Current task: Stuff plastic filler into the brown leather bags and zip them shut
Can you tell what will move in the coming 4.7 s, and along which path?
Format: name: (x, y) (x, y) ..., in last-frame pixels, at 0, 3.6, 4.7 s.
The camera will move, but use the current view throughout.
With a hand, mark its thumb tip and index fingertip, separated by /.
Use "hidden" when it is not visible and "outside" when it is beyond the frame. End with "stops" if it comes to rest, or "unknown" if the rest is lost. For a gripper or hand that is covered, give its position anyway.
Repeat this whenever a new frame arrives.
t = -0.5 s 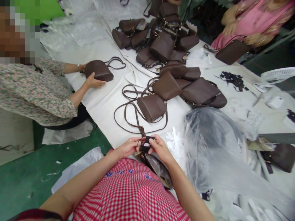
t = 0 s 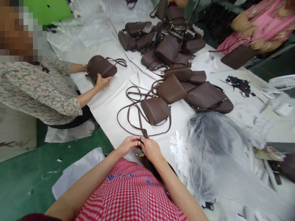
left hand: (141, 143)/(143, 139) (126, 163)/(127, 161) (133, 151)/(138, 145)
right hand: (142, 143)/(140, 143) (137, 205)/(136, 200) (154, 190)/(164, 185)

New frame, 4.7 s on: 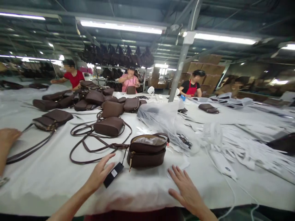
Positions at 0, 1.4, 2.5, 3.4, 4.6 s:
brown leather crossbody bag: (147, 152) (147, 152) (139, 152) hidden (139, 149)
black hang tag: (114, 174) (130, 178) (114, 158) hidden (114, 156)
left hand: (114, 164)/(116, 157) (124, 145)/(126, 148) (123, 90)/(124, 95) unknown
right hand: (169, 190)/(168, 171) (149, 145)/(151, 133) (124, 124)/(123, 118) (195, 117)/(199, 114) (147, 122)/(143, 119)

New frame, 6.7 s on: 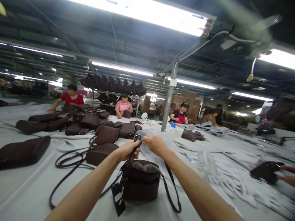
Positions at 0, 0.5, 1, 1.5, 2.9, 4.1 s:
white paper strip: hidden hidden (143, 209) (143, 209) (145, 190) (145, 174)
right hand: (143, 142)/(144, 143) (140, 149)/(137, 148) (151, 149)/(149, 152) (140, 142)/(140, 143) (148, 200)/(149, 209) (138, 154)/(139, 157)

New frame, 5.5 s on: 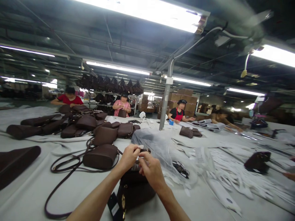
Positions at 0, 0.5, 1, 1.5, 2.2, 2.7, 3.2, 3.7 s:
brown leather crossbody bag: (136, 189) (140, 186) (140, 185) (140, 185) (139, 183) (142, 183) (137, 182) (139, 190)
white paper strip: (138, 160) (145, 155) (145, 160) (145, 158) (146, 147) (149, 163) hidden hidden
left hand: (140, 148)/(141, 154) (142, 153)/(142, 155) (142, 156)/(143, 158) (142, 157)/(142, 160) (148, 164)/(145, 164) (146, 162)/(146, 165) (130, 160)/(132, 163) (134, 175)/(132, 182)
right hand: (139, 160)/(138, 159) (148, 153)/(147, 156) (145, 155)/(145, 159) (144, 153)/(143, 155) (145, 135)/(144, 137) (148, 158)/(143, 156) (149, 179)/(147, 178) (151, 199)/(149, 202)

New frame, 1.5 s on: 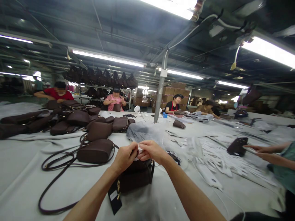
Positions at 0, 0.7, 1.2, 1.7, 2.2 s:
white paper strip: (140, 150) (141, 139) (143, 155) hidden hidden
left hand: (136, 149)/(136, 152) (142, 155)/(139, 156) (140, 154)/(140, 157) (124, 153)/(127, 155) (129, 167)/(128, 174)
right hand: (138, 146)/(137, 148) (139, 128)/(138, 130) (143, 150)/(138, 148) (144, 169)/(142, 168) (146, 187)/(144, 190)

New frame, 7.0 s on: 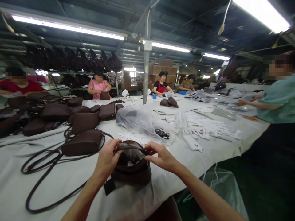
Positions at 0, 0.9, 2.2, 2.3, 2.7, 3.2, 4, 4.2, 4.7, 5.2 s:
brown leather crossbody bag: (132, 166) (134, 165) (135, 167) (131, 163) (130, 166) (126, 166) (135, 177) (146, 174) (142, 169) (146, 165)
black hang tag: (109, 186) (109, 186) (109, 186) (109, 186) (109, 186) (109, 186) (92, 182) (95, 190) (104, 192) (114, 193)
left hand: (120, 150)/(122, 143) (127, 145)/(129, 146) (126, 152)/(133, 151) (143, 174)/(148, 172) (144, 167)/(148, 162) (147, 167)/(148, 169) (117, 151)/(120, 154) (124, 157)/(125, 162) (139, 170)/(140, 163) (147, 172)/(149, 165)
right hand: (146, 158)/(144, 153) (144, 148)/(147, 156) (146, 153)/(144, 151) (149, 165)/(145, 153) (147, 169)/(144, 162) (140, 177)/(141, 160) (143, 174)/(145, 167) (158, 171)/(157, 165) (153, 154)/(150, 155) (147, 156)/(150, 161)

